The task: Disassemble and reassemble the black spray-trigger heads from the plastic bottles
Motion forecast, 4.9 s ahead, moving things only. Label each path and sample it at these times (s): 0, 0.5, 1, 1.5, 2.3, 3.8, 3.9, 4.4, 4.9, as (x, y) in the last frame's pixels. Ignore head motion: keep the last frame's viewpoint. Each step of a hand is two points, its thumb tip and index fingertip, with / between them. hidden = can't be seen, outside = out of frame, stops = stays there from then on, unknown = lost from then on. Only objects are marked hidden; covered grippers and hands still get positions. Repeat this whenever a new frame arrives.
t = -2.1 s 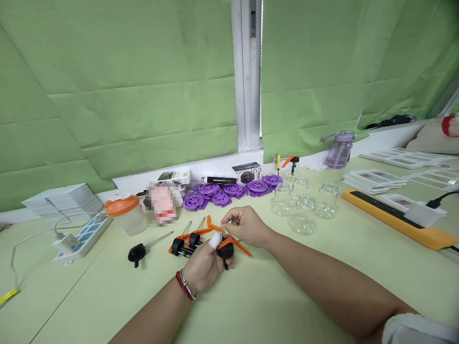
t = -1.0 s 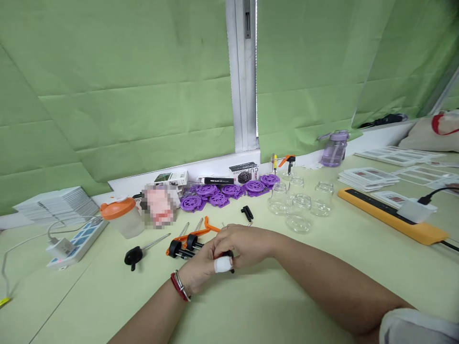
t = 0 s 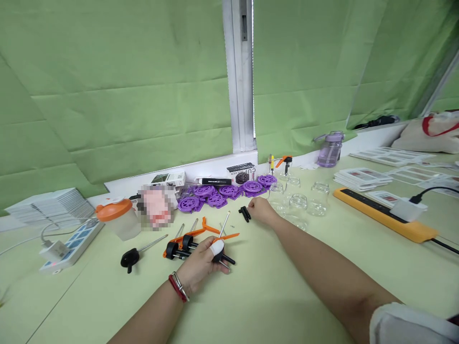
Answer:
black spray head with orange trigger and tube: (217, 254) (207, 242) (199, 236) (196, 234) (197, 233) (194, 223) (196, 224) stops
black plastic nozzle piece: (244, 214) (244, 214) (235, 208) (220, 231) (217, 232) (209, 237) (209, 238) (209, 241) (208, 244)
left hand: (225, 241)/(225, 248) (210, 229)/(216, 233) (199, 223)/(204, 227) (197, 222)/(202, 225) (212, 236)/(204, 225) (220, 250)/(193, 207) (221, 254)/(193, 207) (221, 261)/(195, 209) (223, 266)/(196, 212)
right hand: (250, 209)/(249, 210) (251, 214)/(251, 211) (241, 212)/(237, 211) (229, 233)/(222, 232) (228, 236)/(223, 235) (210, 241)/(206, 237) (210, 242)/(208, 238) (209, 245)/(209, 240) (208, 248)/(208, 242)

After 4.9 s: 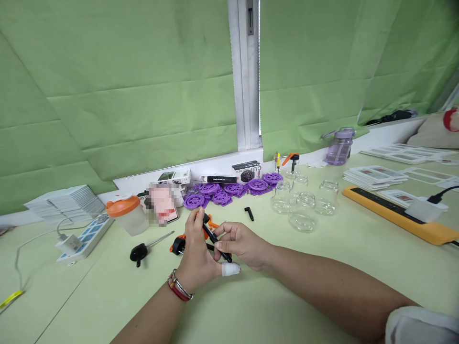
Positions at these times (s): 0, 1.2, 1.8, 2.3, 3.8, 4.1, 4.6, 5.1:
black spray head with orange trigger and tube: (204, 221) (207, 226) (222, 250) (224, 260) stops
small metal pin: (238, 224) (238, 224) (238, 224) (237, 226) (231, 224) (223, 238) (222, 242) (222, 242)
left hand: (229, 263)/(202, 209) (232, 262)/(206, 211) (218, 236)/(224, 224) (224, 238)/(230, 240) (221, 238)/(231, 240) (221, 235)/(230, 241) (221, 236)/(231, 244) (221, 237)/(228, 246)
right hand: (214, 245)/(214, 238) (216, 249)/(215, 242) (239, 216)/(238, 217) (238, 225)/(239, 224) (234, 226)/(230, 224) (227, 239)/(222, 239) (224, 247)/(219, 248) (222, 247)/(218, 251)

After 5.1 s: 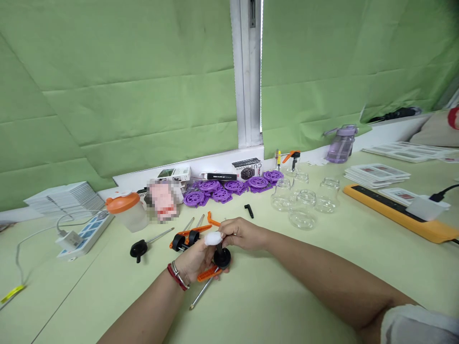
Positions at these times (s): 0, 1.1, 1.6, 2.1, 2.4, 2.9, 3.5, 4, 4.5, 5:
left hand: (221, 234)/(228, 243) (222, 235)/(228, 244) (222, 236)/(227, 248) (222, 237)/(226, 250) (223, 238)/(225, 251) (223, 238)/(224, 252) (223, 238)/(224, 251) (223, 238)/(224, 252) (223, 237)/(219, 255) (224, 238)/(224, 251)
right hand: (222, 244)/(218, 248) (221, 249)/(220, 247) (221, 251)/(219, 248) (222, 252)/(220, 249) (221, 254)/(220, 246) (223, 253)/(221, 248) stops

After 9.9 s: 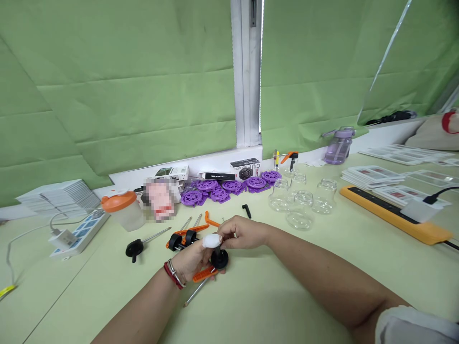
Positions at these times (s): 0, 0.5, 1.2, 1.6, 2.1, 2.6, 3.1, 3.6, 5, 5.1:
left hand: (220, 238)/(217, 254) (220, 239)/(223, 252) (220, 237)/(223, 254) (219, 238)/(220, 255) (220, 238)/(225, 252) (219, 236)/(224, 252) (220, 236)/(226, 250) (219, 236)/(226, 250) (216, 230)/(226, 244) (212, 224)/(227, 236)
right hand: (223, 249)/(217, 248) (221, 251)/(217, 248) (223, 254)/(216, 246) (223, 253)/(216, 245) (223, 254)/(219, 246) (223, 253)/(219, 246) (223, 253)/(221, 246) (223, 253)/(219, 246) (220, 252)/(219, 244) (219, 244)/(220, 238)

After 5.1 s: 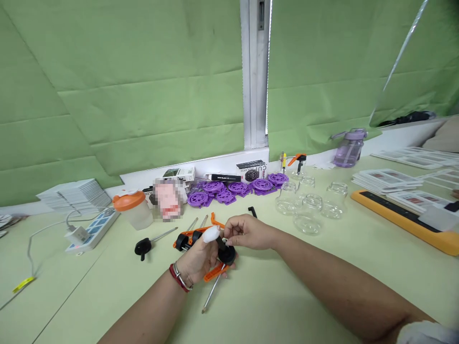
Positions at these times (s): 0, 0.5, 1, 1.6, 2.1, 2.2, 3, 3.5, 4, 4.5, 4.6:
black spray head with orange trigger and tube: (227, 254) (206, 220) (211, 216) (190, 223) (163, 231) (163, 232) (168, 245) stops
black plastic nozzle piece: hidden (220, 239) (224, 226) (208, 232) (175, 241) (173, 240) (174, 246) (175, 250) (175, 250) (175, 250) hidden
black spray head body with tube: (143, 247) (143, 247) (143, 247) (143, 247) (143, 247) (143, 247) (143, 247) (148, 237) (152, 227) (155, 219) (169, 216)
orange trigger lever: (218, 223) (218, 223) (218, 223) (218, 223) (218, 223) (218, 223) (218, 223) (218, 223) (218, 226) (228, 220) (234, 220)
left hand: (219, 225)/(234, 238) (243, 265)/(221, 218) (227, 240)/(219, 214) (195, 220)/(195, 212) (168, 226)/(170, 221) (170, 228)/(173, 226) (175, 239)/(178, 235) (156, 234)/(152, 232) (157, 239)/(153, 239) (165, 221)/(160, 217) (180, 217)/(175, 213)
right hand: (226, 245)/(228, 239) (216, 245)/(229, 257) (229, 234)/(239, 240) (224, 232)/(229, 237) (231, 231)/(234, 237) (231, 232)/(234, 238) (233, 232)/(237, 237) (230, 237)/(226, 239) (229, 237)/(226, 239) (234, 226)/(232, 224) (239, 223)/(239, 222)

